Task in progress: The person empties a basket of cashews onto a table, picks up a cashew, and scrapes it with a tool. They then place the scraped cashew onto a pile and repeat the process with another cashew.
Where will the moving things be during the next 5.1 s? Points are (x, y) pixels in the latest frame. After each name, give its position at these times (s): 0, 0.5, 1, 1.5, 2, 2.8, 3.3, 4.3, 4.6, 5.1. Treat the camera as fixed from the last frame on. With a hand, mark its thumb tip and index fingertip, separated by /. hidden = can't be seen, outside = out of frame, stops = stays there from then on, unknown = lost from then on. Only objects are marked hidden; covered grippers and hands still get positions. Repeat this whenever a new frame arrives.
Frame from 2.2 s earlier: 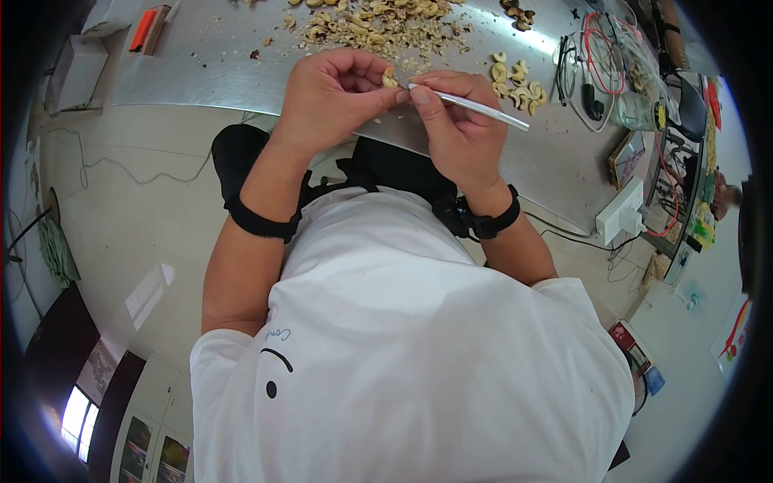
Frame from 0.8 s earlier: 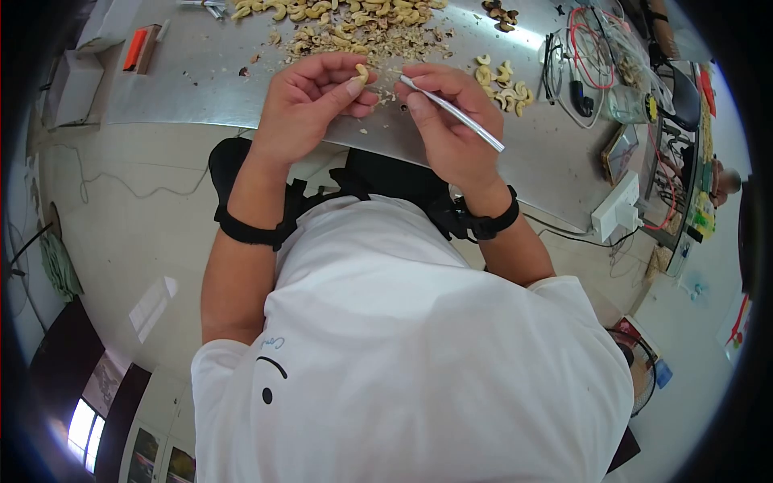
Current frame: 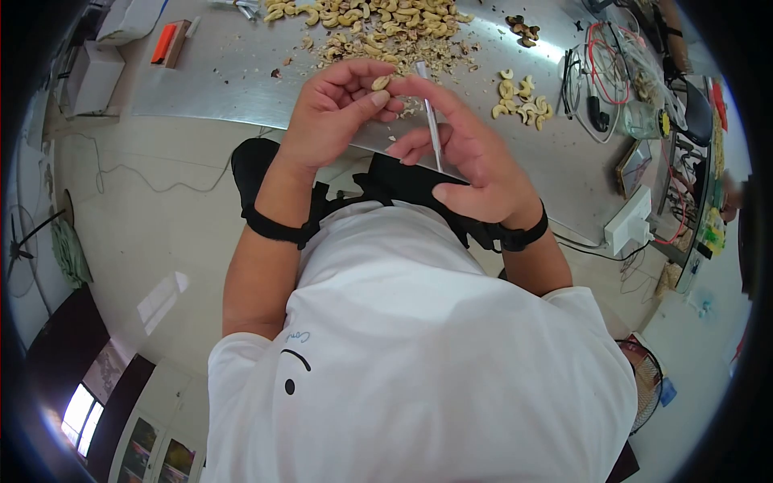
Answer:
silver craft knife: (429, 111) (443, 113) (435, 115) (434, 114) (437, 112) (449, 108) (437, 113) stops
left hand: (378, 86)/(392, 66) (389, 92)/(395, 74) (389, 98)/(390, 79) (386, 100)/(384, 82) (388, 102)/(386, 86) (383, 102)/(383, 85) (381, 101)/(383, 82) (375, 96)/(377, 76) (376, 98)/(376, 79) (368, 94)/(371, 79)
right hand: (431, 173)/(412, 86) (435, 110)/(429, 93) (425, 113)/(422, 99) (424, 112)/(421, 101) (430, 108)/(429, 98) (436, 103)/(434, 95) (425, 112)/(423, 104) (422, 111)/(422, 101) stops

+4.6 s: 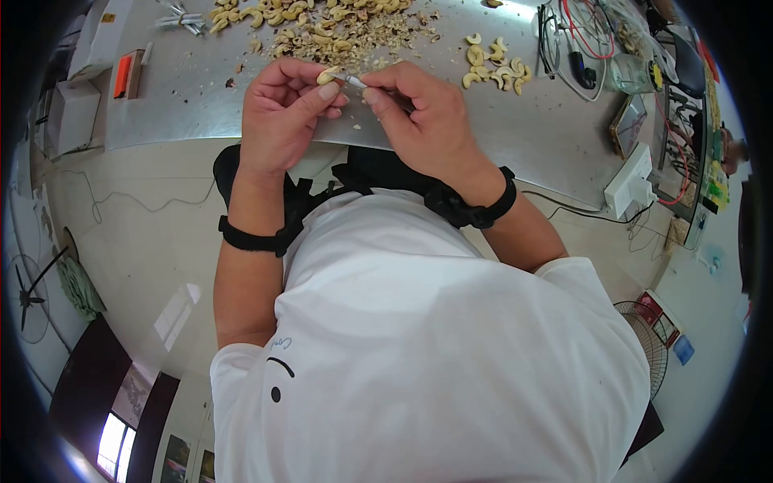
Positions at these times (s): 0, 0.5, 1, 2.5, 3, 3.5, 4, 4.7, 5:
left hand: (326, 89)/(322, 70) (316, 87)/(317, 71) (310, 85)/(312, 69) (313, 82)/(315, 60) (309, 77)/(320, 51) (311, 82)/(322, 58) (321, 91)/(324, 61) (323, 92)/(318, 69) (324, 96)/(323, 73)

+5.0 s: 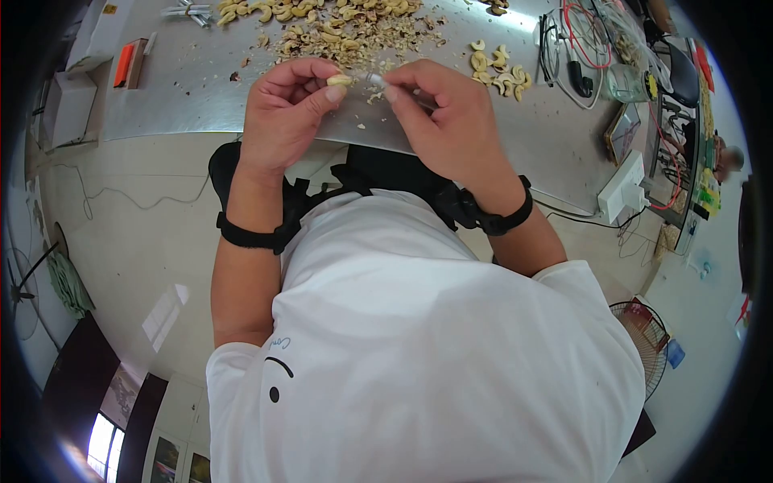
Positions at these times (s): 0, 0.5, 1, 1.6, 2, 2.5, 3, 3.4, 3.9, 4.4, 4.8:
left hand: (333, 93)/(333, 70) (339, 92)/(334, 69) (337, 92)/(334, 69) (332, 89)/(330, 68) (321, 84)/(324, 66) (317, 88)/(320, 70) (323, 91)/(323, 71) (326, 91)/(323, 73) (326, 91)/(324, 73) (318, 85)/(316, 68) (320, 88)/(315, 71)
right hand: (395, 91)/(394, 79) (391, 98)/(390, 89) (391, 96)/(388, 88) (389, 98)/(386, 88) (395, 85)/(392, 75) (384, 97)/(382, 87) (384, 97)/(381, 86) (384, 98)/(383, 90) (386, 90)/(385, 82) (382, 96)/(380, 87) (382, 95)/(381, 87)

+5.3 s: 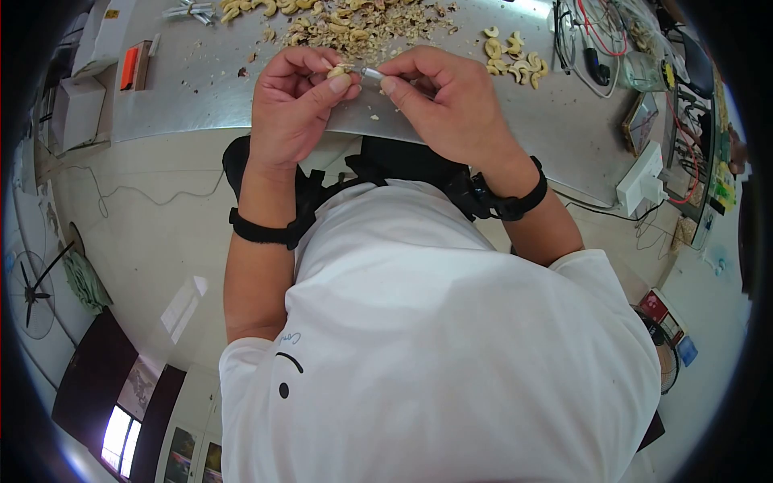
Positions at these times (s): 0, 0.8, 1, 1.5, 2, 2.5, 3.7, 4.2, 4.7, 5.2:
silver craft knife: (405, 83) (419, 65) (424, 68) (437, 71) (442, 77) (433, 75) (471, 69) (489, 56) (502, 37) (553, 42)
pale cashew nut: (337, 72) (344, 71) (343, 66) (363, 69) (397, 76) (391, 76) (417, 43) (423, 44) (438, 31) (511, 28)
left hand: (334, 82)/(322, 63) (338, 81)/(325, 64) (338, 77)/(324, 60) (352, 75)/(363, 54) (396, 86)/(382, 56) (393, 90)/(378, 65) (317, 55)/(347, 45) (319, 67)/(354, 61) (303, 69)/(327, 63) (306, 74)/(333, 67)
right hand: (390, 86)/(388, 78) (410, 65)/(408, 52) (414, 69)/(413, 56) (429, 72)/(429, 61) (422, 80)/(420, 72) (411, 75)/(419, 71) (434, 47)/(430, 51) (433, 56)/(437, 48) (437, 54)/(450, 37) (520, 45)/(520, 37)

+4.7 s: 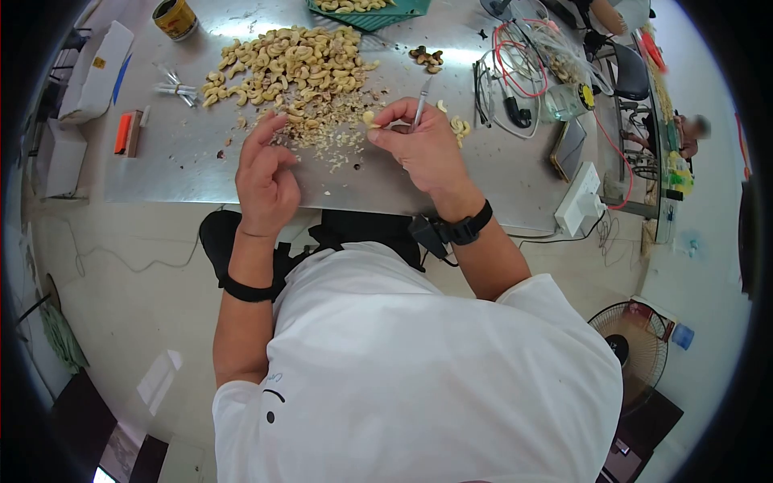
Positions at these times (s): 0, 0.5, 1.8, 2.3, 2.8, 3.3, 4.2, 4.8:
silver craft knife: (418, 115) (464, 106) (429, 91) (431, 6) (423, 152) (406, 164) stops
pale cashew nut: (368, 118) (429, 103) (393, 103) (381, 3) hidden hidden hidden hidden
left hand: (270, 156)/(288, 152) (273, 161)/(292, 155) (286, 159)/(296, 157) (280, 164)/(293, 159) (242, 118)/(242, 103) (251, 90)/(249, 76) (282, 82)/(272, 77) (302, 85)/(291, 77)
right hand: (369, 138)/(378, 122) (437, 116)/(437, 109) (395, 106)/(402, 100) (383, 5)/outside (384, 167)/(379, 154) (374, 184)/(372, 176) stops

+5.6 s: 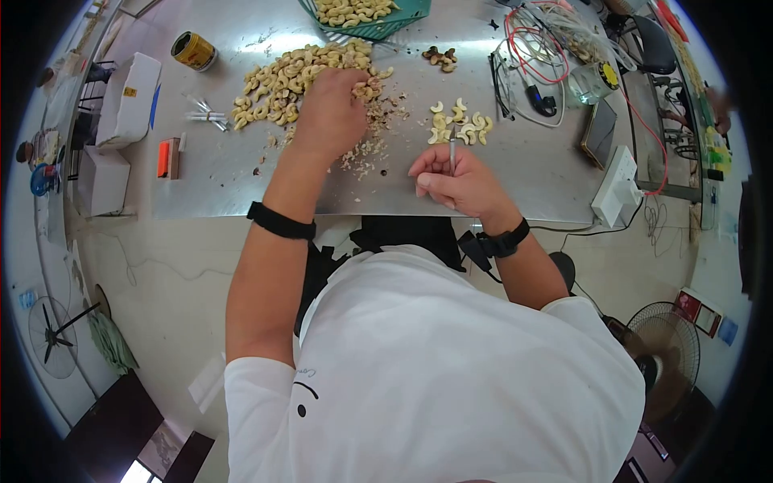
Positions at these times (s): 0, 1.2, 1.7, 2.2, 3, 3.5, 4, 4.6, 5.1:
silver craft knife: (452, 159) hidden (432, 170) (374, 168) (374, 170) (375, 173) (372, 167) stops
pale cashew nut: hidden hidden (345, 109) (340, 156) stops
left hand: (355, 97)/(361, 77) (356, 90)/(367, 78) (339, 115)/(336, 105) (337, 169)/(337, 147) (347, 175)/(343, 147) (347, 174)/(343, 155) (344, 172)/(341, 153) stops

